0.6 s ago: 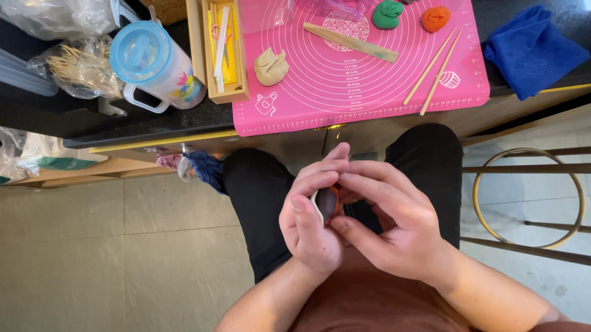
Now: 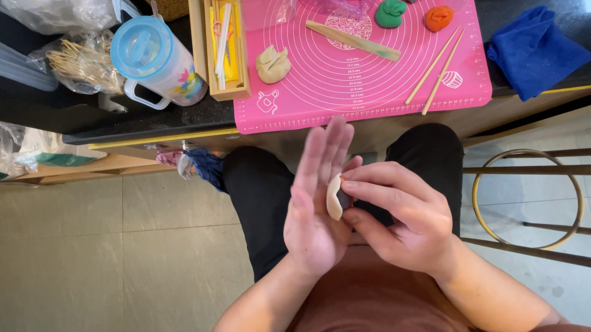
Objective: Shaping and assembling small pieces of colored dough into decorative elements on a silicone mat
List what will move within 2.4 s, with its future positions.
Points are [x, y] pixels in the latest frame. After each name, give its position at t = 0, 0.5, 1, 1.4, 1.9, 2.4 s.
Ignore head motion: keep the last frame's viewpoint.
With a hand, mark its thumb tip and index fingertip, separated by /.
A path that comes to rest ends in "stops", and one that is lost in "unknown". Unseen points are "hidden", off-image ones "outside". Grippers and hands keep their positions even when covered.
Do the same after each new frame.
left hand: [297, 187]/[332, 134] [309, 172]/[347, 180] [312, 177]/[355, 177] [308, 160]/[352, 163] [306, 174]/[343, 133] [316, 177]/[355, 175]
right hand: [349, 208]/[347, 188] [344, 204]/[337, 191] [339, 202]/[329, 195] [345, 204]/[342, 191] [347, 209]/[340, 199] [338, 206]/[336, 202]

